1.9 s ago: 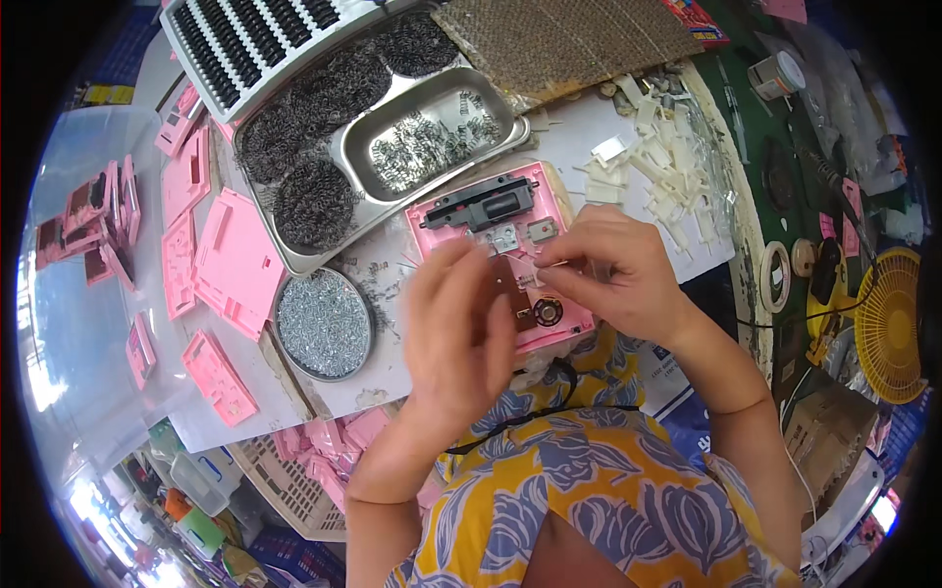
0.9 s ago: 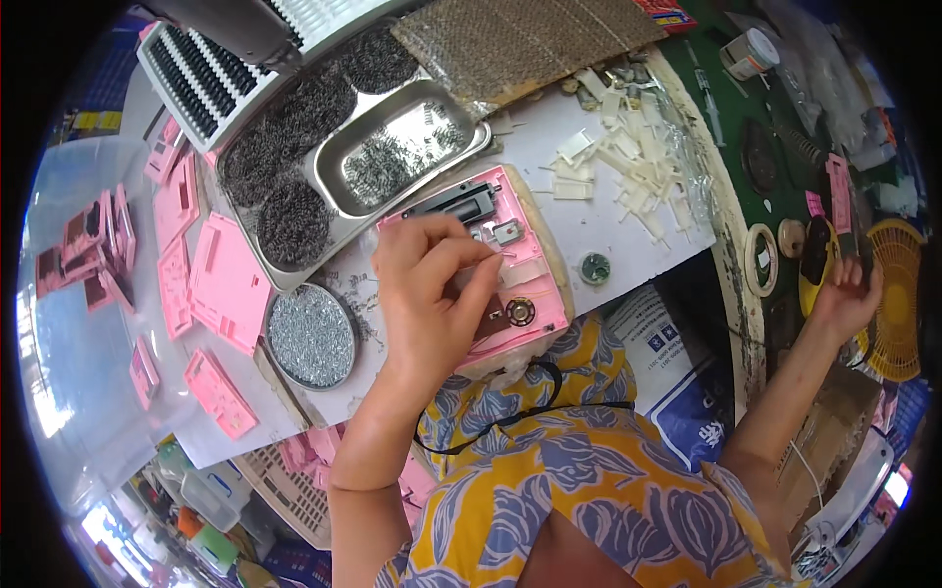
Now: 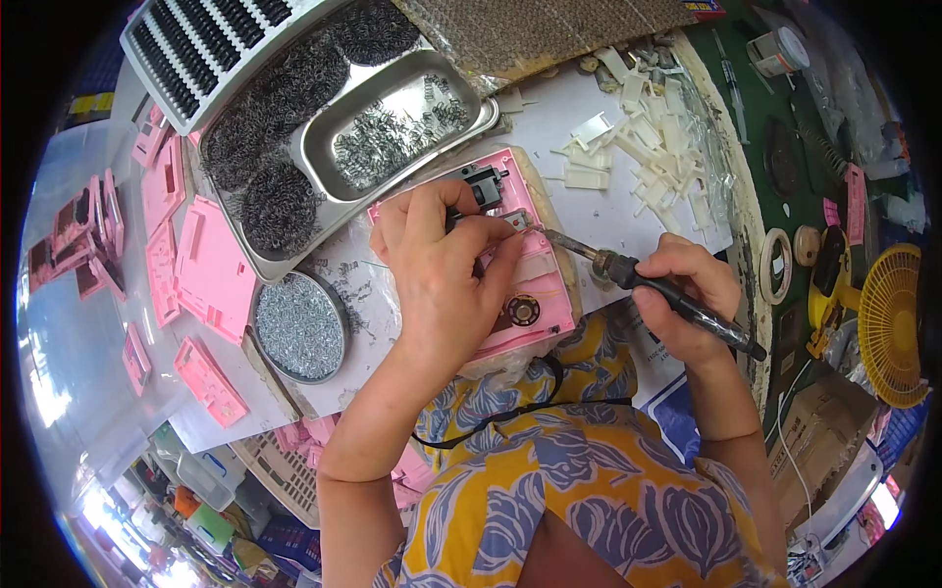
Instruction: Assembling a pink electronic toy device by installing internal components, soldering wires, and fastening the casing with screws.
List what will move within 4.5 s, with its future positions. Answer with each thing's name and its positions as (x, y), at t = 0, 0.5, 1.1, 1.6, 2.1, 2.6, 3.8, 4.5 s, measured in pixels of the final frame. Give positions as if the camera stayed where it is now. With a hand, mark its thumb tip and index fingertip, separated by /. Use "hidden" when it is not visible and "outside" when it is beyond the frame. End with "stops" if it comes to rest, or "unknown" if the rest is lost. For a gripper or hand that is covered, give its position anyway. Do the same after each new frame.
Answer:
black soldering iron: (652, 284) (644, 292) (652, 290) (657, 275) (643, 277) (672, 274) (584, 216) (518, 229)
left hand: (509, 245)/(500, 233) (510, 244)/(501, 232) (508, 243)/(499, 231) (512, 232)/(501, 229) (514, 232)/(502, 225) (514, 231)/(499, 227) (474, 251)/(469, 242) (463, 260)/(458, 251)
right hand: (630, 293)/(644, 267) (624, 297)/(635, 280) (626, 299)/(641, 275) (631, 286)/(646, 261) (616, 284)/(629, 262) (651, 284)/(670, 260) (542, 244)/(532, 180) (489, 252)/(466, 196)

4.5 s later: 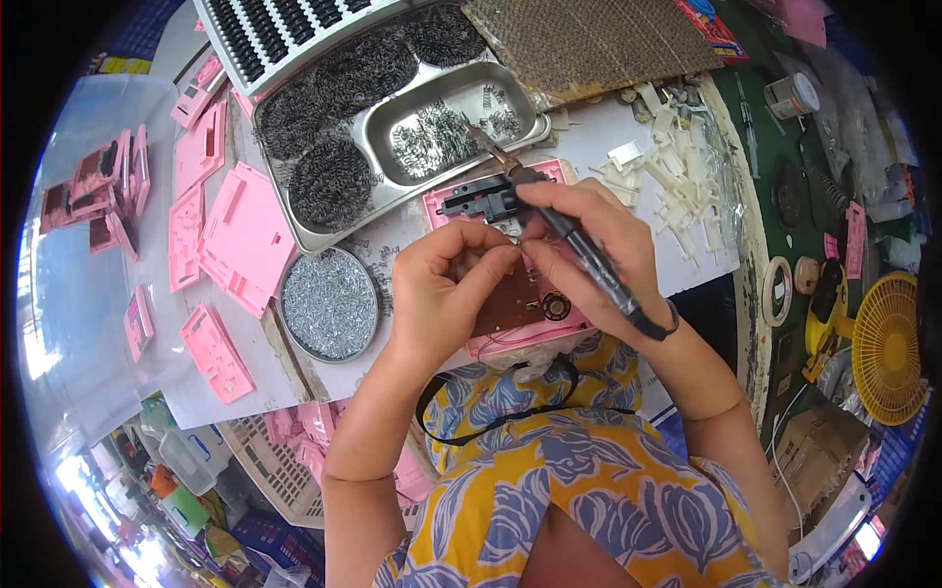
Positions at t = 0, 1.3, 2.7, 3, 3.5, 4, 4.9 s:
black soldering iron: (567, 226) (624, 273) (626, 262) (653, 274) (702, 264) (634, 263) (605, 265)
left hand: (507, 253)/(503, 246) (501, 233)/(490, 239) (501, 225)/(487, 230) (500, 225)/(486, 231) (560, 308)/(563, 284) (556, 295)/(556, 281) (548, 290)/(543, 285)
right hand: (535, 246)/(526, 191) (605, 282)/(601, 264) (610, 270)/(602, 255) (646, 288)/(643, 267) (694, 281)/(701, 255) (602, 295)/(611, 239) (580, 284)/(586, 241)

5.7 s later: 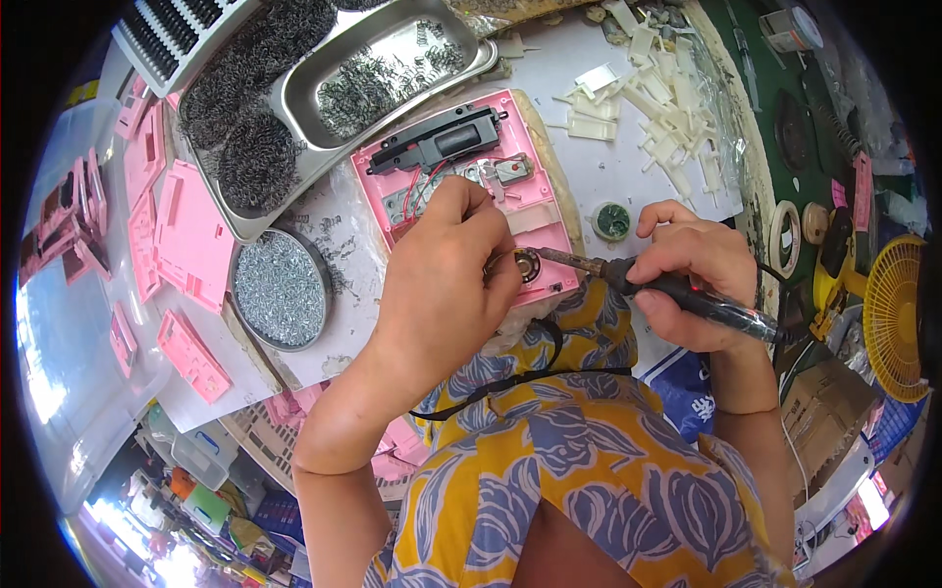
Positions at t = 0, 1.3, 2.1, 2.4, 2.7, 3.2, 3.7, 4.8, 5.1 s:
black soldering iron: (658, 285) (658, 284) (689, 272) (673, 283) (666, 285) (763, 262) (889, 240) (864, 176) (864, 176)
left hand: (499, 258)/(497, 246) (502, 258)/(499, 247) (510, 266)/(513, 250) (510, 265)/(522, 247) (510, 265)/(523, 246) (503, 269)/(518, 250) (497, 268)/(510, 247) (482, 204)/(489, 172) (461, 211)/(472, 183)
right hand: (638, 299)/(640, 277) (634, 302)/(635, 277) (669, 292)/(673, 260) (652, 300)/(654, 276) (641, 305)/(643, 278) (769, 267)/(772, 240) (887, 221)/(885, 220) (562, 234)/(572, 210) (524, 173)/(547, 167)

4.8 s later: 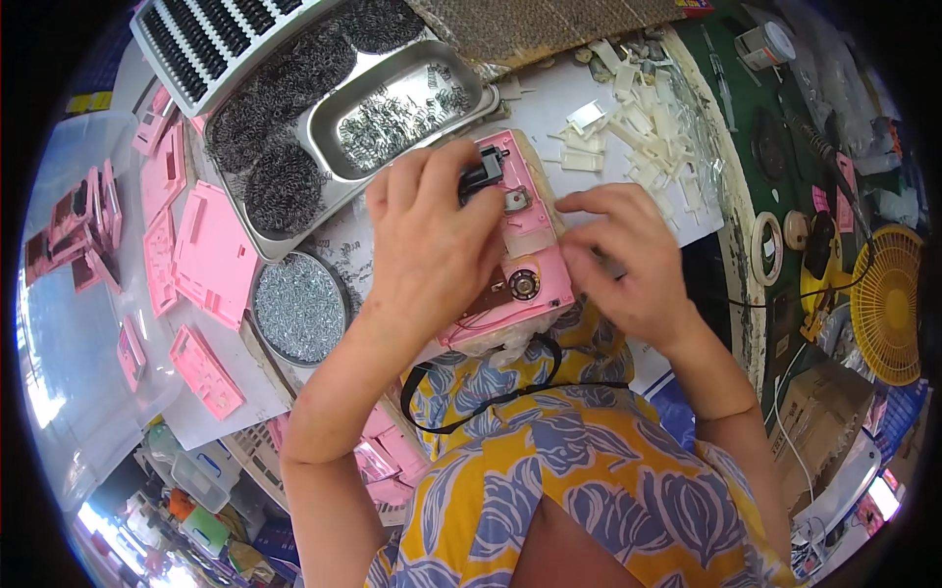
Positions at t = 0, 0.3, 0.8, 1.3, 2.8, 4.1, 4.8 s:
pink plastic casing cover with slot: hidden hidden hidden hidden (353, 175) (336, 207) (720, 74)
left hand: (489, 230)/(495, 202) (470, 237)/(480, 211) (471, 236)/(480, 207) (488, 323)/(504, 228) (299, 262)/(297, 215) (302, 294)/(296, 253) (486, 209)/(474, 210)
right hand: (559, 255)/(567, 233) (525, 202)/(545, 196) (525, 220)/(525, 201) outside (536, 192)/(554, 191) (544, 190)/(554, 191) (771, 135)/(741, 96)

